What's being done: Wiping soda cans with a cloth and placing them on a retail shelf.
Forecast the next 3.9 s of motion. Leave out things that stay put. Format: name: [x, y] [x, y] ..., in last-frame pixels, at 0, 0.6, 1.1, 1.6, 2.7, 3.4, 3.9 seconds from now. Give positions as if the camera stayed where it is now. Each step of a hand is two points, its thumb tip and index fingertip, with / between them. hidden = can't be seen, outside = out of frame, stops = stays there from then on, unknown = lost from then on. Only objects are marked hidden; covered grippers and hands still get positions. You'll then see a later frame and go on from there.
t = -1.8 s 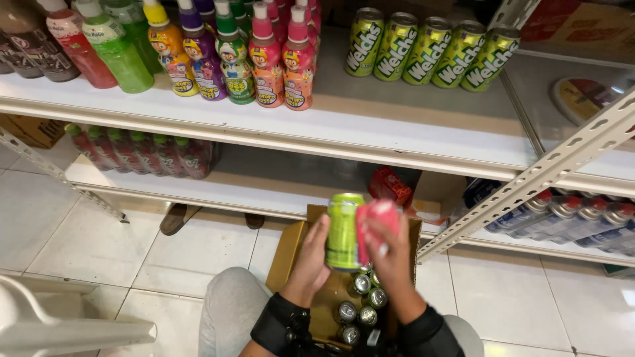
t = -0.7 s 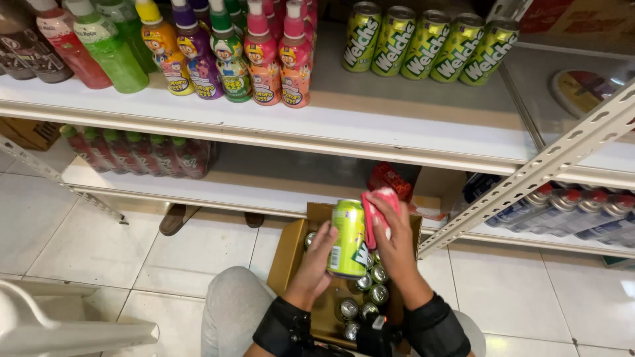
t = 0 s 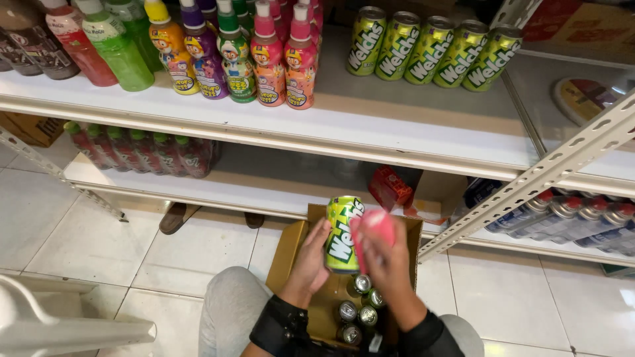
pink cloth with daisy pattern: [374, 233] [372, 226] [344, 256] [344, 262] [311, 213] [250, 116] [246, 95]
green Welch's soda can: [344, 235] [346, 235] [336, 215] [337, 215] [313, 233] [250, 201] [358, 144]
left hand: [324, 222]/[341, 217] [336, 212]/[360, 214] [322, 204]/[346, 216] [320, 202]/[350, 213] [329, 254]/[312, 203] [253, 211]/[236, 170] [365, 165]/[355, 111]
right hand: [366, 244]/[360, 229] [372, 231]/[382, 202] [338, 271]/[328, 261] [346, 272]/[334, 258] [330, 226]/[310, 210] [275, 126]/[264, 99] [379, 155]/[362, 111]

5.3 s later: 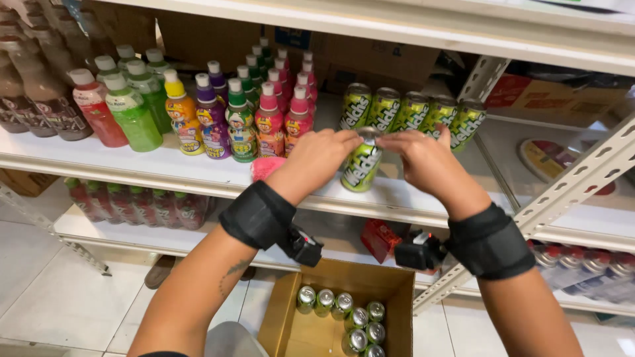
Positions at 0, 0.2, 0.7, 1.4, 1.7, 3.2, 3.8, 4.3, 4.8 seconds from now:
pink cloth with daisy pattern: [265, 169] [265, 169] [265, 169] [265, 169] [265, 169] [265, 169] [265, 169] [257, 173] [315, 251]
green Welch's soda can: [362, 161] [357, 147] [353, 134] [351, 127] [357, 132] [353, 124] stops
green Welch's soda can: [324, 301] [324, 301] [324, 301] [324, 301] [324, 301] [321, 292] [321, 259] [256, 255] [317, 292]
left hand: [344, 155]/[358, 141] [345, 134]/[354, 125] [335, 127]/[343, 118] [336, 119]/[343, 110] [341, 140]/[354, 116] [347, 200]/[356, 185] [335, 287]/[319, 232] [229, 248]/[255, 235] [299, 266]/[311, 255]
right hand: [408, 157]/[379, 145] [406, 147]/[373, 131] [397, 136]/[362, 114] [394, 134]/[360, 109] [391, 139]/[375, 101] [324, 298]/[323, 279] [323, 264]/[315, 229] [275, 180]/[257, 157] [302, 274]/[291, 264]

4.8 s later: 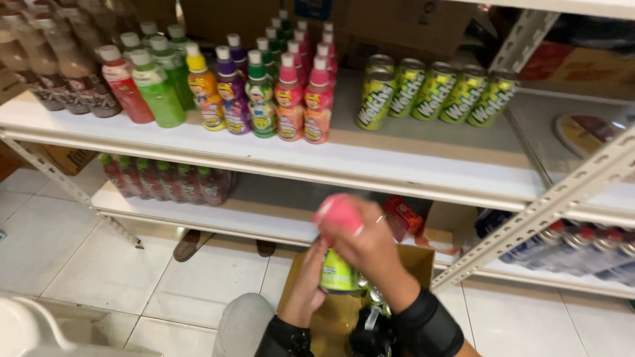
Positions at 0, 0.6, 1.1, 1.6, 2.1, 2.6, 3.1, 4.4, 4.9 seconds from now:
pink cloth with daisy pattern: [339, 215] [369, 235] [370, 243] [368, 252] [362, 267] [365, 277] [365, 277] [379, 254] [365, 276]
green Welch's soda can: [338, 266] [359, 277] [359, 280] [355, 269] [360, 250] [365, 251] [356, 246] [363, 281] [361, 252]
left hand: [321, 240]/[333, 231] [345, 246]/[359, 243] [347, 250]/[357, 239] [345, 255]/[354, 244] [338, 244]/[365, 244] [343, 242]/[377, 253] [337, 231]/[359, 234] [355, 252]/[363, 239] [342, 243]/[368, 248]
right hand: [326, 244]/[315, 234] [362, 264]/[354, 248] [360, 270]/[353, 260] [362, 282]/[352, 269] [356, 295]/[342, 279] [364, 307]/[353, 290] [369, 308]/[358, 292] [369, 288]/[363, 274] [362, 306]/[357, 297]

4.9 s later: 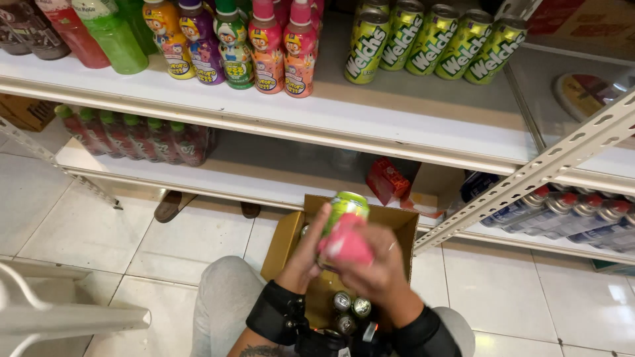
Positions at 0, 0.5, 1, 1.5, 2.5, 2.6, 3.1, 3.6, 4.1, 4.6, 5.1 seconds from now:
pink cloth with daisy pattern: [346, 243] [356, 231] [339, 245] [353, 253] [338, 237] [322, 209] [260, 99] [263, 87] stops
green Welch's soda can: [344, 218] [325, 210] [323, 211] [316, 205] [312, 227] [291, 214] [242, 190] [345, 118] [396, 101] [400, 93] [396, 61]
left hand: [324, 208]/[351, 213] [305, 187]/[329, 190] [300, 190]/[321, 192] [309, 193]/[307, 182] [330, 247]/[324, 200] [312, 233]/[294, 186] [264, 205]/[227, 156] [364, 142]/[323, 98] [405, 118]/[384, 67] [373, 104]/[401, 61] [355, 56]/[377, 27]
right hand: [341, 273]/[336, 264] [355, 241]/[378, 212] [341, 266]/[326, 252] [358, 271]/[338, 250] [354, 248]/[334, 218] [343, 227]/[324, 194] [286, 111]/[273, 74] [337, 136]/[349, 90] [403, 99]/[396, 62] [413, 88]/[411, 69] [407, 60]/[409, 46]

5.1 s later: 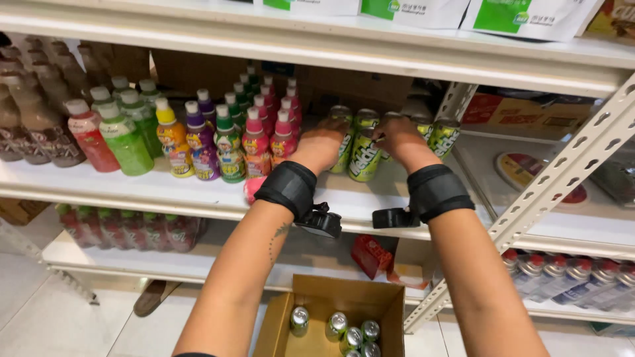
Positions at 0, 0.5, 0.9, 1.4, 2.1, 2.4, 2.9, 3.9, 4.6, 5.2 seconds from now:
pink cloth with daisy pattern: [254, 189] [254, 189] [254, 189] [254, 189] [254, 189] [254, 189] [254, 189] [254, 189] [236, 258] [287, 333]
green Welch's soda can: [299, 319] [299, 319] [299, 319] [299, 319] [299, 319] hidden hidden [316, 267] [263, 270] [303, 287]
left hand: [332, 146]/[348, 125] [330, 147]/[341, 132] [329, 147]/[344, 131] [329, 148]/[347, 122] [333, 226]/[337, 201] [338, 217]/[340, 206] [333, 214]/[334, 202] [317, 311]/[303, 242] [225, 269]/[247, 256] [274, 280]/[287, 267]
right hand: [375, 147]/[375, 137] [375, 143]/[375, 133] [375, 144]/[375, 135] [377, 143]/[376, 133] [313, 308]/[309, 306] [291, 341]/[288, 336] [290, 344]/[288, 332] [316, 274]/[324, 243] [264, 267]/[242, 251] [306, 336]/[296, 326]

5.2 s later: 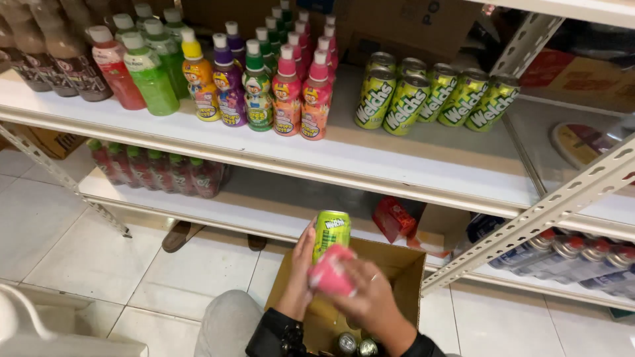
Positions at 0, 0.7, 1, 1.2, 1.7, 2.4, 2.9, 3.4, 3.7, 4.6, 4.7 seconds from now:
pink cloth with daisy pattern: [332, 271] [351, 263] [365, 249] [345, 273] [342, 279] [341, 272] [369, 232] [367, 230] [340, 275] [367, 231] [363, 243]
green Welch's soda can: [331, 240] [346, 250] [337, 256] [335, 246] [334, 249] [332, 250] [344, 266] [344, 271] [330, 247] [345, 263] [335, 253]
left hand: [309, 229]/[320, 219] [325, 241]/[341, 237] [316, 237]/[346, 234] [319, 239]/[342, 238] [316, 234]/[345, 240] [315, 239]/[337, 239] [327, 245]/[352, 243] [329, 247]/[351, 248] [312, 237]/[338, 239] [335, 233]/[357, 237] [322, 226]/[346, 229]
right hand: [340, 280]/[332, 270] [342, 288]/[337, 278] [362, 264]/[361, 250] [342, 301]/[330, 290] [342, 308]/[331, 293] [339, 305]/[332, 292] [354, 252]/[351, 235] [355, 250]/[352, 234] [345, 297]/[339, 282] [369, 239]/[375, 207] [363, 252]/[378, 218]

